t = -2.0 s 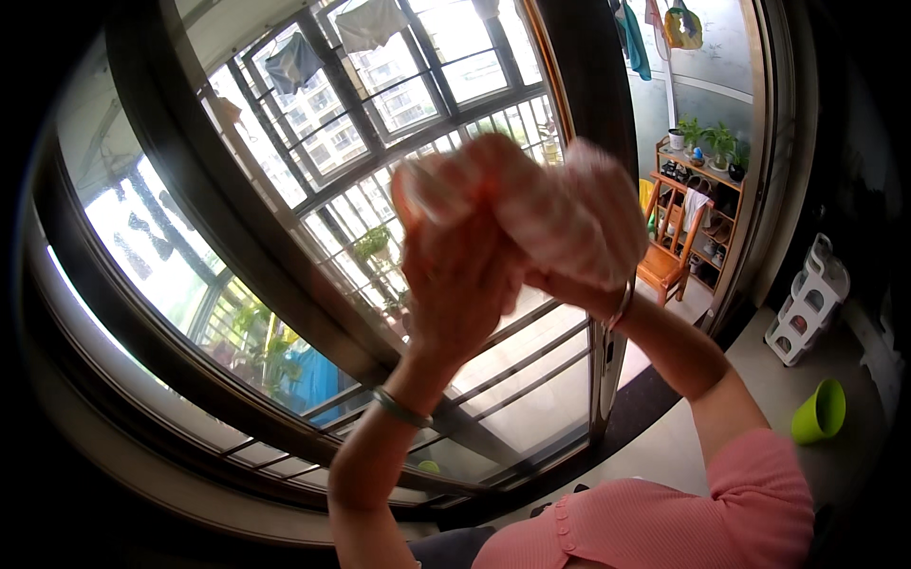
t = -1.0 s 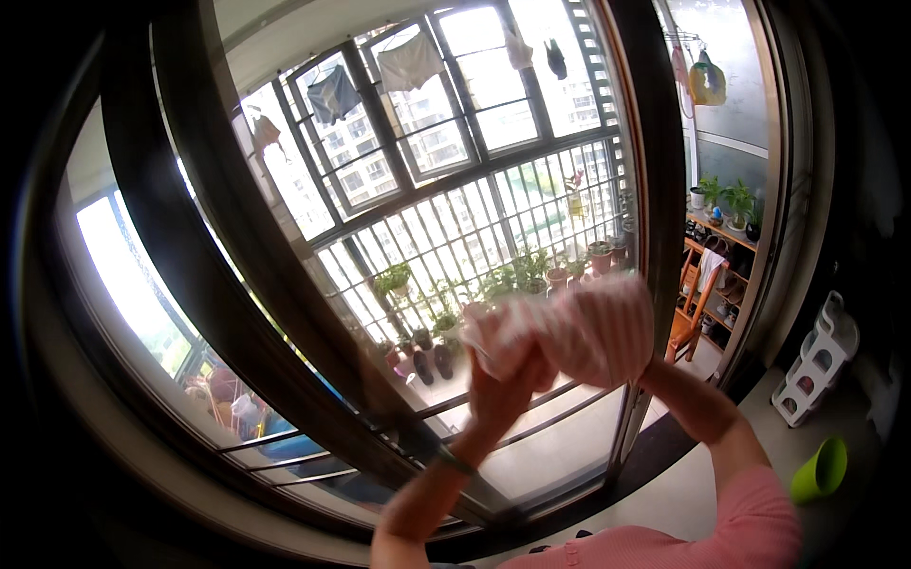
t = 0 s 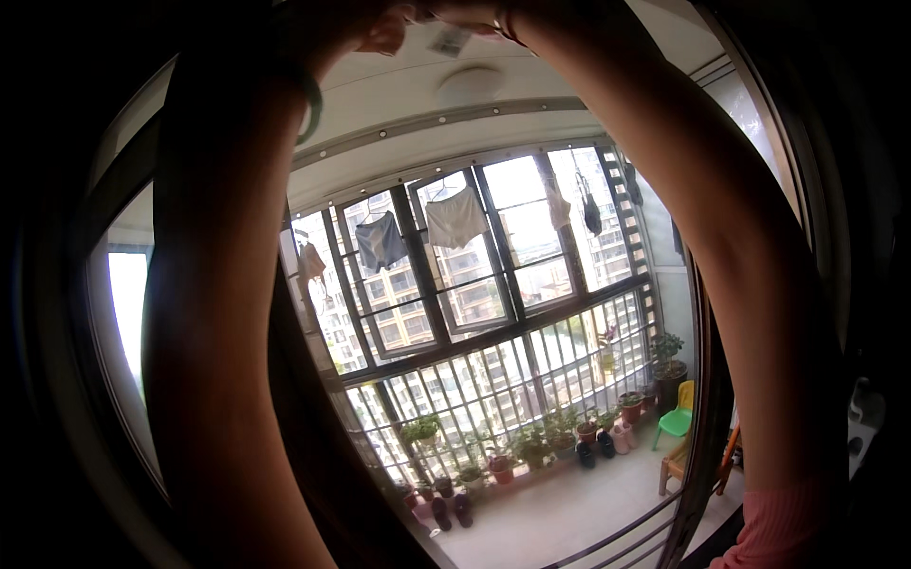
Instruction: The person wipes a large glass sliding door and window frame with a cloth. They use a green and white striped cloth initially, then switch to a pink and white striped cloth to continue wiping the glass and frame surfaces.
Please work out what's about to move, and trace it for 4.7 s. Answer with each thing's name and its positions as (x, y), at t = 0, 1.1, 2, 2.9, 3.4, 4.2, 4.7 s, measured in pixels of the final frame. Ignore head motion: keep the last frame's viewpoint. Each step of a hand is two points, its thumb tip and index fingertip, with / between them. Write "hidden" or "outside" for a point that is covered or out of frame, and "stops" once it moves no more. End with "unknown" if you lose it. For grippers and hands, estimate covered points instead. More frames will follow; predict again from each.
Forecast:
pink and white striped cloth: (406, 17) (610, 122) (407, 129) (384, 237) (537, 563) (583, 357) (664, 396)
left hand: outside (557, 191)/(568, 138) (314, 204)/(340, 138) (311, 243)/(332, 207) outside (482, 299)/(473, 280) (648, 407)/(649, 399)
right hand: outside (588, 203)/(573, 178) (423, 243)/(379, 165) (421, 223)/(388, 181) outside (586, 283)/(573, 229) (693, 398)/(694, 374)

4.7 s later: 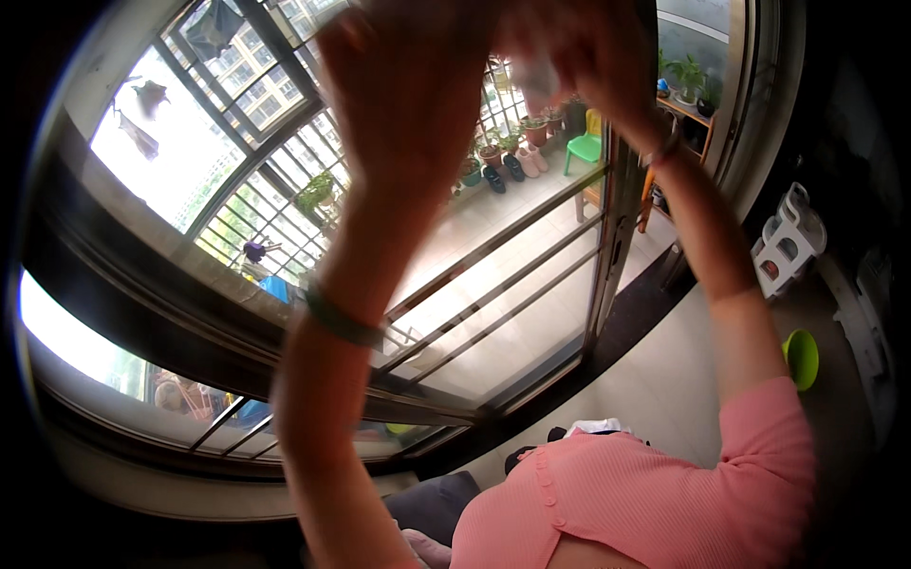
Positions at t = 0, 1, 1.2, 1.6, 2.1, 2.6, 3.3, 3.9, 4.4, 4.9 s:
pink and white striped cloth: (505, 28) (254, 387) (245, 390) (247, 353) (150, 338) hidden hidden (69, 317) (243, 414) hidden
left hand: (465, 26)/(464, 14) (285, 436)/(269, 429) (271, 410)/(261, 399) (285, 390)/(267, 376) (167, 372)/(143, 344) unknown
right hand: (563, 50)/(556, 16) (309, 424)/(275, 442) (267, 429)/(249, 420) (266, 409)/(254, 402) (187, 375)/(155, 346) unknown

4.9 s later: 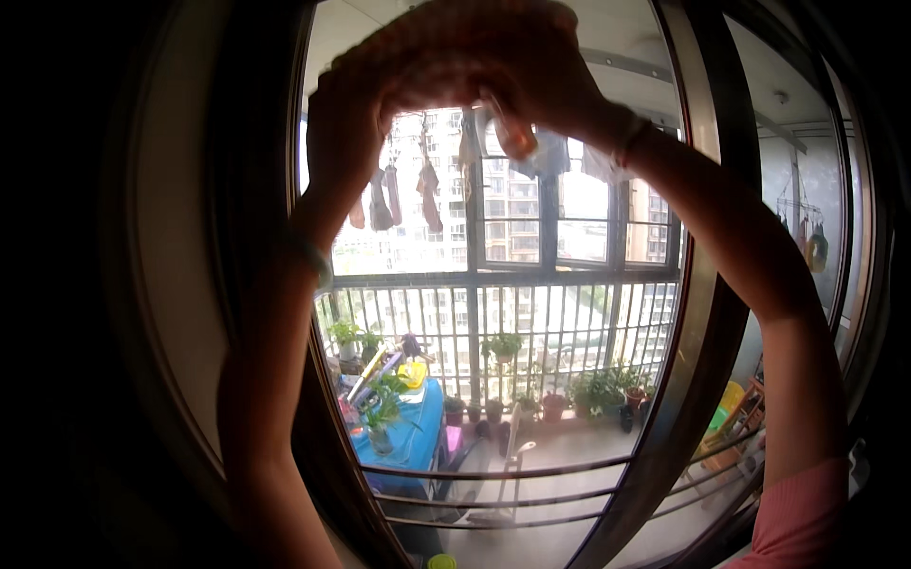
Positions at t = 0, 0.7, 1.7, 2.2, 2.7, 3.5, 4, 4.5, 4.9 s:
pink and white striped cloth: (448, 50) hidden (492, 523) hidden hidden (498, 513) (610, 253) (614, 345) (577, 471)
left hand: (397, 94)/(405, 64) (368, 31)/(377, 35) (501, 545)/(483, 530) (424, 169)/(430, 148) (351, 195)/(343, 171) (514, 534)/(495, 517) (573, 227)/(583, 198) (582, 318)/(595, 293) (557, 501)/(563, 489)
right hand: (478, 84)/(445, 61) (401, 33)/(387, 9) (517, 531)/(497, 530) unknown

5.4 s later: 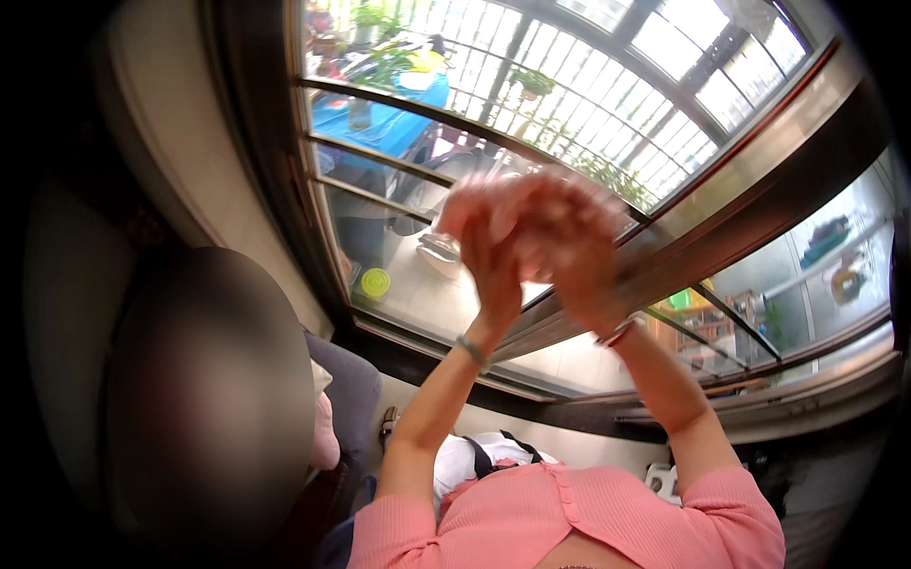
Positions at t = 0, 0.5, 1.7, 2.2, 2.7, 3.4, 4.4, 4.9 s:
pink and white striped cloth: (524, 213) (439, 45) (366, 295) (386, 325) (427, 333) (426, 226) (725, 268) (578, 319)
left hand: (521, 246)/(510, 218) (472, 66)/(433, 33) (391, 306)/(388, 308) (412, 331)/(411, 332) (451, 341)/(459, 340) (453, 278)/(435, 256) (683, 311)/(695, 286) (598, 346)/(577, 334)
right hand: (535, 243)/(527, 221) (435, 20)/outside (379, 311)/(366, 305) (374, 330)/(371, 331) (414, 338)/(411, 337) (414, 242)/(409, 234) (730, 293)/(728, 276) (579, 351)/(563, 338)

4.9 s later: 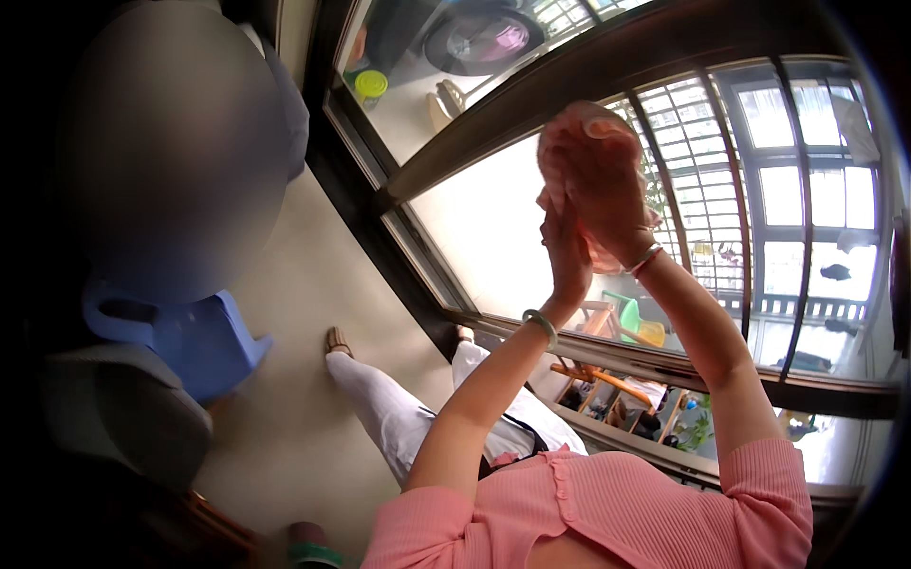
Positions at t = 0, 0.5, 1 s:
pink and white striped cloth: (587, 156) (458, 190) (414, 218)
left hand: (583, 223)/(566, 190) (474, 231)/(468, 222) (436, 239)/(422, 237)
right hand: (567, 190)/(557, 157) (458, 214)/(450, 202) (411, 230)/(407, 219)

